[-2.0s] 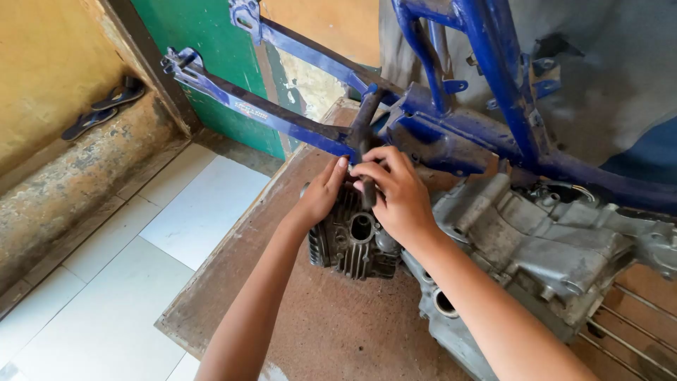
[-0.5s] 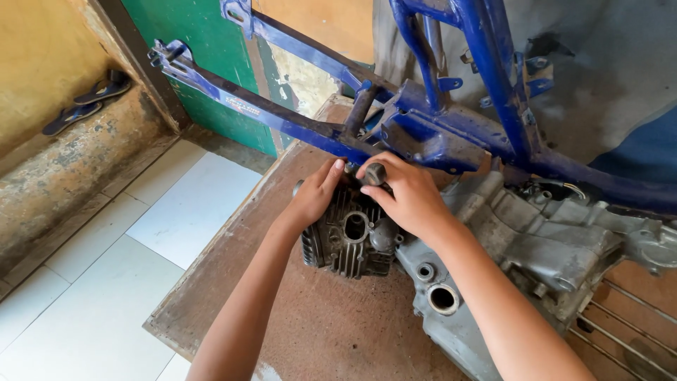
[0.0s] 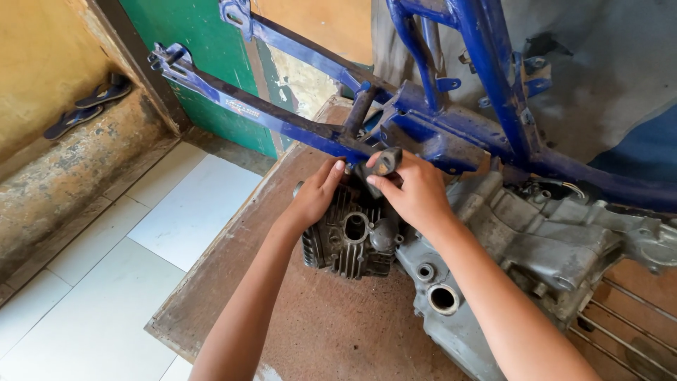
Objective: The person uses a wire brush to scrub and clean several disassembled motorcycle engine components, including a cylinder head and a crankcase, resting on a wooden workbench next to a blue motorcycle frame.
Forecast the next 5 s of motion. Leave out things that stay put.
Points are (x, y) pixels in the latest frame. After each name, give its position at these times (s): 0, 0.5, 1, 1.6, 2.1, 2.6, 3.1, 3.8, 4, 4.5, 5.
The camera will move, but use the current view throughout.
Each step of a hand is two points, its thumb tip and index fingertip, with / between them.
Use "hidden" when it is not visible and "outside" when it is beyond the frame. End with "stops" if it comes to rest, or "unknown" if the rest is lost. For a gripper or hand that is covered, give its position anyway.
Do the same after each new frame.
wooden-handled brush with dark bristles: (379, 174) (399, 169) (394, 156) (390, 158) (385, 161) (384, 167) (390, 164) (380, 169) (386, 157) (378, 165) (388, 159)
right hand: (371, 181)/(370, 168) (396, 174)/(399, 163) (387, 162)/(391, 148) (387, 166)/(398, 150) (381, 164)/(387, 144) (370, 171)/(374, 159) (378, 171)/(383, 158) (369, 176)/(378, 164) (379, 154)/(382, 147) (368, 172)/(372, 163) (384, 151)/(382, 146)

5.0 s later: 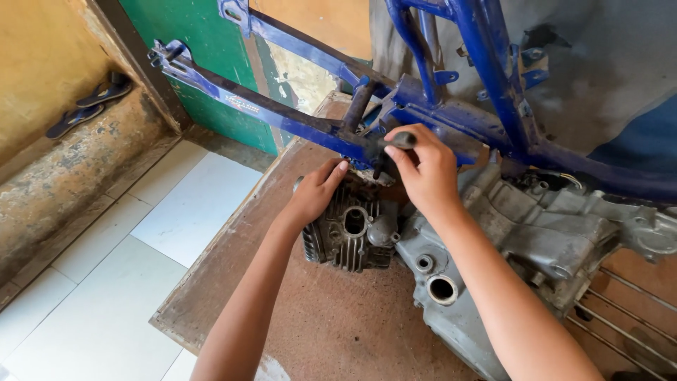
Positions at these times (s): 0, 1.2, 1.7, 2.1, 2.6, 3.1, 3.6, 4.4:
wooden-handled brush with dark bristles: (389, 153) (383, 163) (396, 152) (397, 152) (384, 162) (385, 163) (390, 167) (386, 169)
left hand: (345, 161)/(347, 164) (342, 188)/(336, 183) (341, 186)/(334, 182) (341, 189)/(335, 184) (344, 192)/(339, 184) (344, 187)/(340, 182) (341, 187)/(336, 182) (339, 184)/(337, 182)
right hand: (385, 146)/(384, 140) (375, 168)/(376, 161) (390, 148)/(392, 141) (387, 150)/(389, 143) (373, 158)/(374, 150) (382, 170)/(391, 155) (379, 168)/(385, 163) (381, 161)/(383, 157)

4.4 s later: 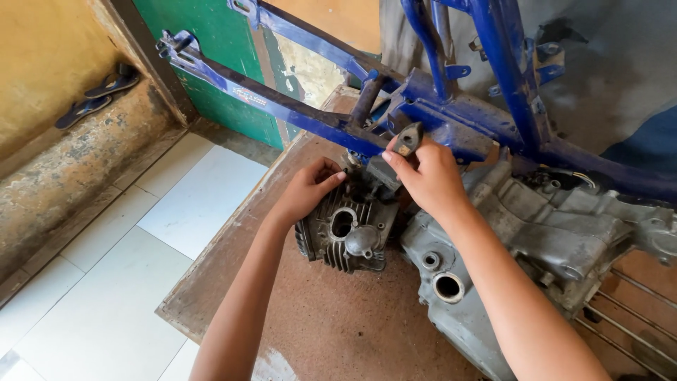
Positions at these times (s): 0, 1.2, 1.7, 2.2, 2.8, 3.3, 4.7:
wooden-handled brush with dark bristles: (391, 163) (401, 148) (380, 163) (384, 155) (386, 154) (387, 155) (386, 160)
finned metal cylinder head: (346, 226) (345, 224) (352, 223) (361, 222) stops
left hand: (343, 178)/(341, 176) (340, 176)/(337, 172) (342, 173)/(338, 162) (377, 228)/(372, 191) (404, 243)/(376, 210) (355, 241)/(365, 192) (345, 220)/(341, 207)
right hand: (387, 154)/(388, 150) (390, 141)/(393, 138) (373, 174)/(376, 155) (378, 170)/(382, 152) stops

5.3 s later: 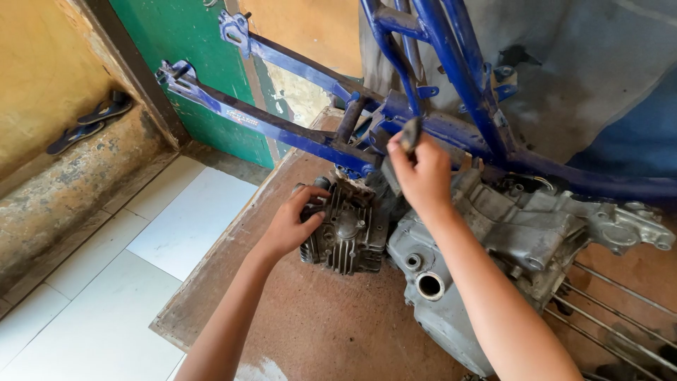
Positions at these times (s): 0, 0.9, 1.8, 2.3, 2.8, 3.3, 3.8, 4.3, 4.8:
wooden-handled brush with dark bristles: (400, 159) (411, 180) (501, 194) (509, 191) stops
finned metal cylinder head: (343, 229) (339, 239) (342, 240) (341, 240) (342, 227) (340, 233) (337, 240) (338, 244) (334, 245)
left hand: (322, 214)/(329, 194) (340, 221)/(337, 197) (323, 241)/(320, 210) (338, 275)/(324, 203) (331, 216)/(290, 201) (333, 221)/(291, 200) (330, 242)/(301, 218) (325, 246)/(294, 226) (325, 250)/(298, 231)
right hand: (390, 142)/(389, 142) (411, 165)/(412, 156) (475, 227)/(473, 219) (391, 237)/(392, 208) (367, 194)/(380, 195) (366, 197)/(378, 210) (357, 205)/(378, 221) (356, 208)/(368, 209) (343, 217)/(349, 213)

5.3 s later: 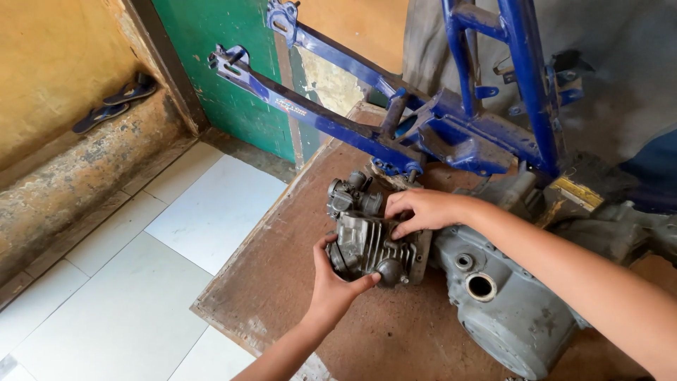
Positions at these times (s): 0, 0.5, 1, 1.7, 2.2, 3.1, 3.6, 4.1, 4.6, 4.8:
wooden-handled brush with dark bristles: (565, 199) (565, 199) (565, 199) (565, 199) (565, 199) (565, 199) (541, 215) (450, 218) (445, 162) (443, 204)
finned metal cylinder head: (379, 246) (377, 230) (377, 228) (373, 236) (371, 240) (382, 242) stops
left hand: (375, 278)/(338, 237) (375, 273)/(341, 208) (372, 271)/(343, 211) (362, 274)/(344, 219) (358, 282)/(345, 219) (360, 286)/(345, 219) (371, 251)/(355, 197) (362, 212)/(370, 196) stops
right hand: (396, 238)/(387, 226) (399, 257)/(396, 225) (400, 256)/(395, 229) (391, 267)/(392, 244) (386, 273)/(393, 251) (447, 234)/(442, 222) (554, 226)/(534, 216) (473, 223)/(469, 214) (465, 173)/(459, 171) (458, 203)/(454, 193)

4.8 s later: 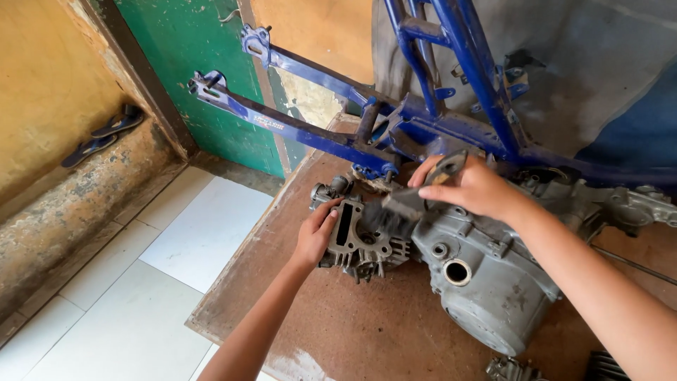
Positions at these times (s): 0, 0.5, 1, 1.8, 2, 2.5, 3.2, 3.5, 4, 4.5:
wooden-handled brush with dark bristles: (413, 199) (409, 207) (410, 207) (373, 184) (363, 193) (366, 178) (354, 193) (349, 200) (348, 226) (365, 191)
left hand: (335, 215)/(343, 199) (336, 215)/(343, 199) (334, 215)/(341, 199) (333, 214)/(340, 199) (331, 213)/(338, 200) (329, 213)/(340, 200) (315, 210)/(335, 202) stops
right hand: (420, 195)/(416, 187) (410, 206)/(409, 201) (416, 208)/(416, 205) (374, 188)/(368, 173) (364, 196)/(362, 179) (368, 189)/(368, 177) (359, 207)/(353, 193) (353, 217)/(347, 205) (361, 242)/(354, 231) (372, 210)/(365, 200)

